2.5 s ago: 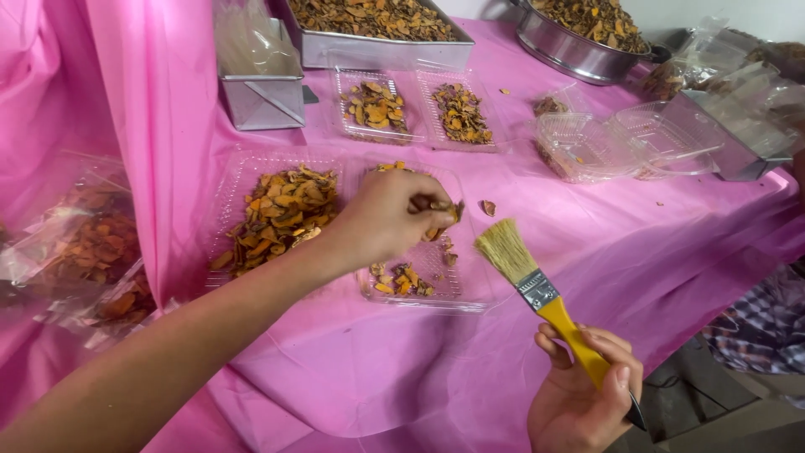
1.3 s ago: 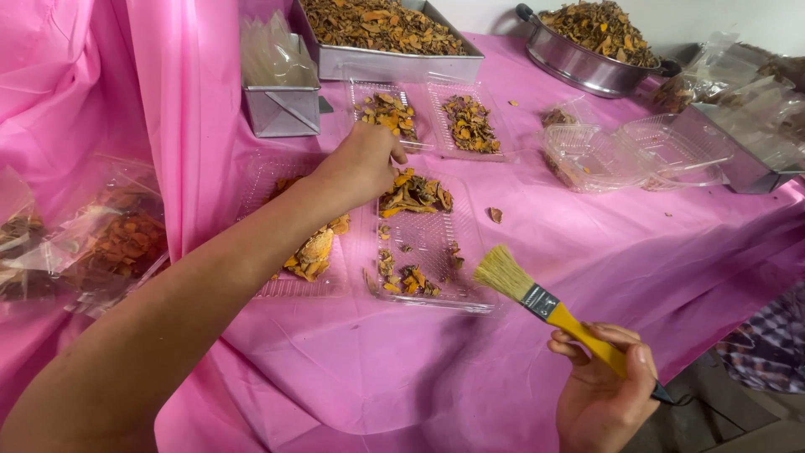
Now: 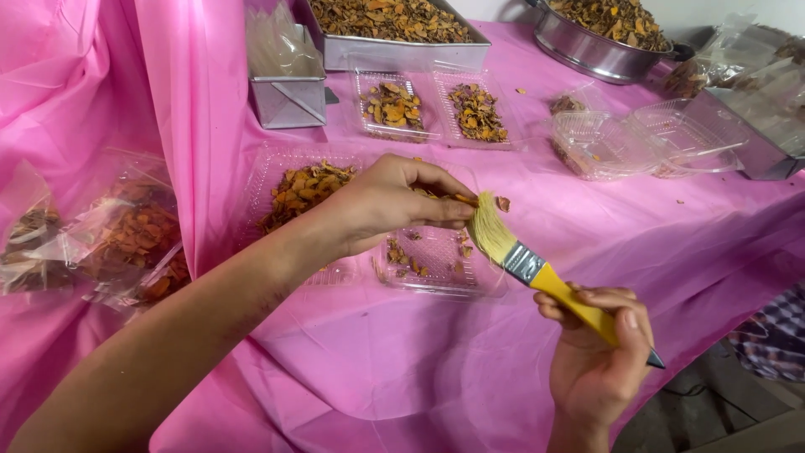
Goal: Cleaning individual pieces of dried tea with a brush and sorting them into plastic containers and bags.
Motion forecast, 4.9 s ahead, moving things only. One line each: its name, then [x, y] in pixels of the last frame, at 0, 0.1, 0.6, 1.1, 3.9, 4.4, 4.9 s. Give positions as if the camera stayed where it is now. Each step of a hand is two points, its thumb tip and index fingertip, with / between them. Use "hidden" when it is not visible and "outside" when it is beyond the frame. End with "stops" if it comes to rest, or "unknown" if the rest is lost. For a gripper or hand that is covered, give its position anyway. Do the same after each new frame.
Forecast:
yellow-handled paintbrush: [557, 287] [571, 277] [567, 304] [597, 322] [543, 232] stops
clear plastic zip bag: hidden hidden hidden hidden hidden [216, 7] [392, 90]
left hand: [465, 218]/[475, 201] [467, 218]/[477, 200] [461, 204]/[469, 189] [454, 169]/[432, 174] [252, 44]/[226, 27] outside [282, 28]/[292, 23]
right hand: [626, 316]/[585, 303] [644, 310]/[605, 294] [636, 319]/[594, 310] [658, 339]/[619, 327] unknown

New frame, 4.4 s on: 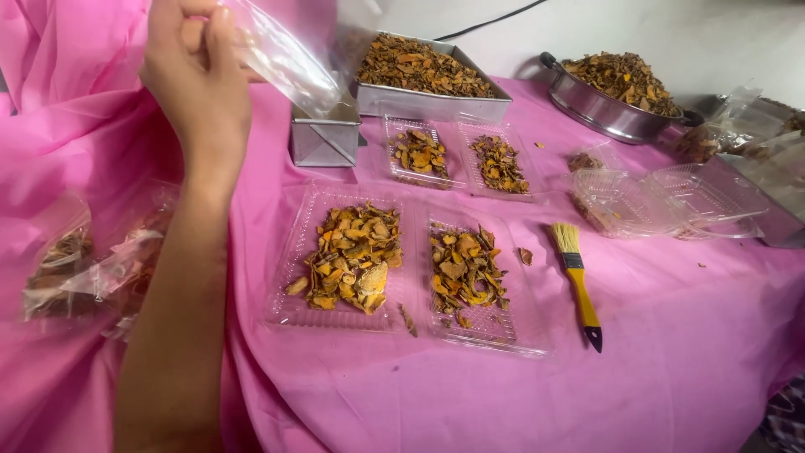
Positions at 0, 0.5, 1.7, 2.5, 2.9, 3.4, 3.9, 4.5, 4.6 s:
clear plastic zip bag: [283, 60] [451, 147] [527, 219] [517, 223] [514, 206] [465, 188] [459, 204] [462, 210] [469, 222]
left hand: [215, 11]/[225, 22] [356, 87]/[365, 83] [438, 159]/[446, 161] [436, 170]/[450, 164] [453, 204]/[538, 147] [514, 198]/[573, 180] [508, 212]/[569, 190] [536, 235]/[582, 228] [528, 243]/[594, 239]

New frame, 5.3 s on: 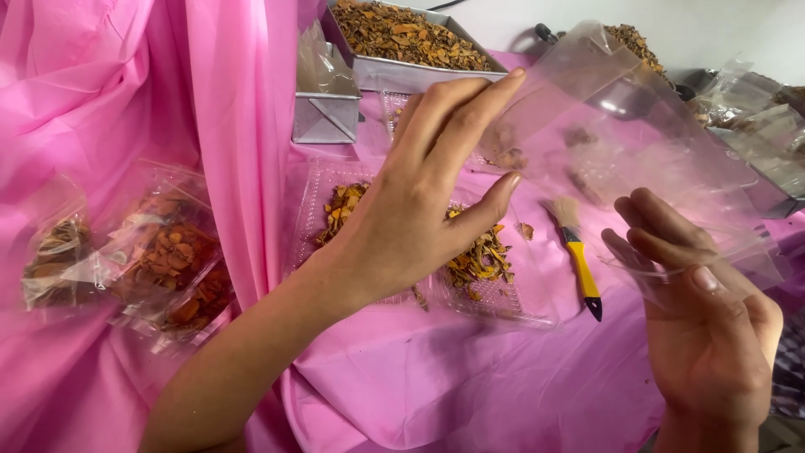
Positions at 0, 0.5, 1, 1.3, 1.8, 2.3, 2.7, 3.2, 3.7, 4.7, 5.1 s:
clear plastic zip bag: [623, 157] [614, 193] [609, 204] [605, 212] [613, 251] [607, 282] [600, 294] [604, 304] [623, 313] [627, 284] [627, 286]
left hand: [519, 176]/[510, 78] [509, 169]/[491, 160] [494, 176]/[487, 170] [484, 181]/[475, 179] [498, 221]/[521, 212] [489, 219]/[515, 222] [490, 231]/[518, 247] [502, 237]/[529, 245] [515, 289]/[557, 236] [519, 286]/[554, 226] [520, 251]/[508, 250]
right hand: [696, 277]/[643, 240] [671, 291]/[623, 257] [669, 306]/[628, 279] [667, 312]/[641, 313] [692, 336]/[642, 310] [698, 360]/[641, 344] [686, 390]/[634, 405] [689, 398]/[695, 428] [788, 373]/[772, 314] unknown

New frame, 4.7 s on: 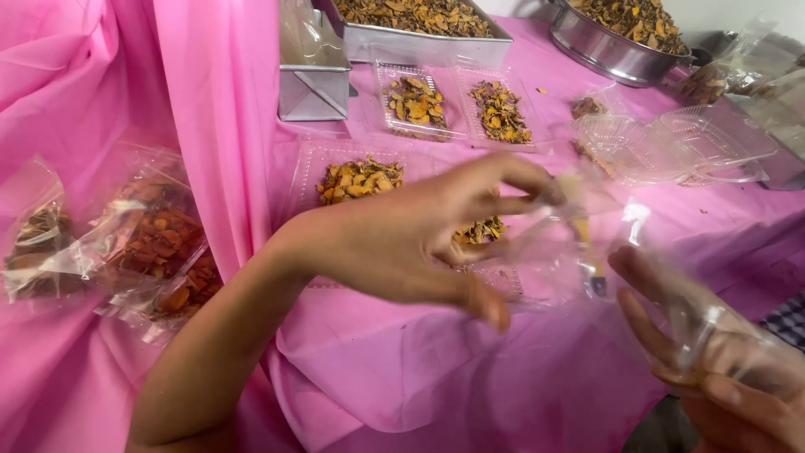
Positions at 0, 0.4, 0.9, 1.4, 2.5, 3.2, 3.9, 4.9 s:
clear plastic zip bag: [642, 277] [639, 274] [641, 280] [639, 280] [320, 151] [328, 180] [334, 182] [342, 186]
handful of dried tea pieces: [468, 216] [468, 216] [468, 216] [468, 216] [468, 216] [473, 227] [505, 209] [487, 204]
left hand: [515, 280]/[557, 209] [519, 237]/[505, 235] [500, 226]/[491, 229] [512, 246]/[491, 241] [480, 199]/[523, 136] [442, 256]/[445, 169] [455, 255]/[486, 143] [478, 245]/[506, 143]

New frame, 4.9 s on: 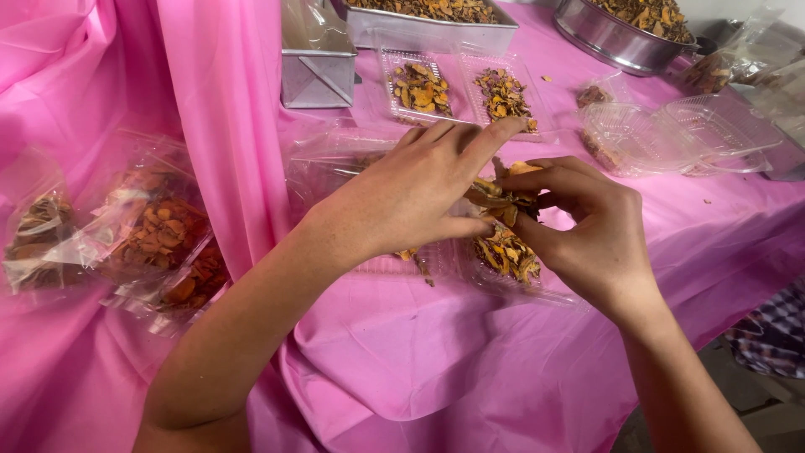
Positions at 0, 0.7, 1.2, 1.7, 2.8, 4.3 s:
clear plastic zip bag: [352, 174] [349, 177] [353, 178] [348, 170] [322, 194] [347, 187]
handful of dried tea pieces: [506, 191] [496, 188] [490, 204] [320, 181] [293, 193] [326, 195]
handful of dried tea pieces: [507, 252] [507, 252] [507, 252] [507, 252] [516, 238] [497, 266]
left hand: [488, 234]/[519, 131] [488, 231]/[502, 152] [487, 236]/[517, 158] [497, 223]/[496, 115] [427, 273]/[437, 196] [479, 260]/[499, 165]
right hand: [511, 213]/[502, 180] [495, 200]/[492, 165] [485, 206]/[475, 192] [556, 162]/[539, 159] [488, 219]/[458, 216] [472, 271]/[473, 268]

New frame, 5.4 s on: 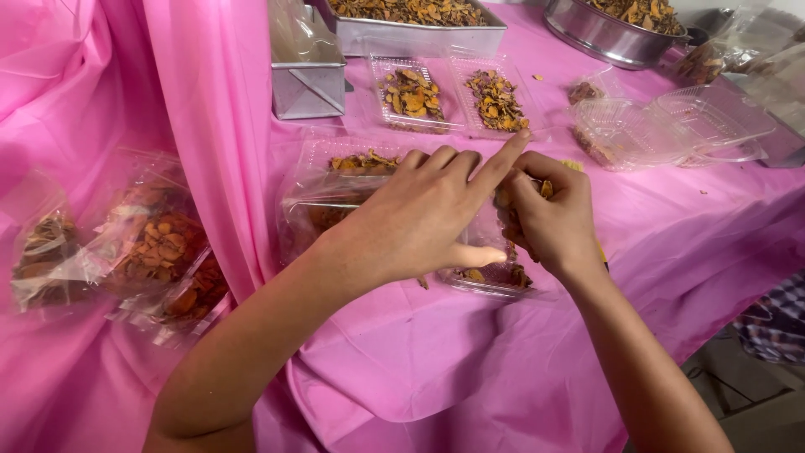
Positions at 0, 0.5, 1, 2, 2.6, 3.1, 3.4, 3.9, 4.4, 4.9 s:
clear plastic zip bag: [346, 211] [349, 214] [348, 213] [357, 201] [351, 188] [344, 178] [339, 183] stops
handful of dried tea pieces: [330, 215] [332, 218] [338, 216] [341, 209] [333, 200] [334, 178] [332, 182] [332, 187] stops
handful of dried tea pieces: [523, 208] [509, 198] [520, 184] [496, 215] [488, 196] hidden hidden hidden hidden hidden
left hand: [505, 260]/[523, 135] [505, 257]/[524, 128] [487, 252]/[522, 128] [501, 255]/[535, 130] [519, 245]/[522, 85] [502, 232]/[500, 112] [491, 226]/[491, 110] [490, 224]/[491, 114] [489, 224]/[489, 118] [492, 232]/[490, 124]
right hand: [509, 175]/[508, 198] [524, 143]/[521, 164] [530, 148]/[522, 152] [561, 126]/[519, 109] [610, 128]/[592, 104] [504, 218]/[477, 233] [447, 299]/[436, 241] [434, 308]/[455, 284] [436, 268]/[455, 289] [439, 271]/[463, 289]

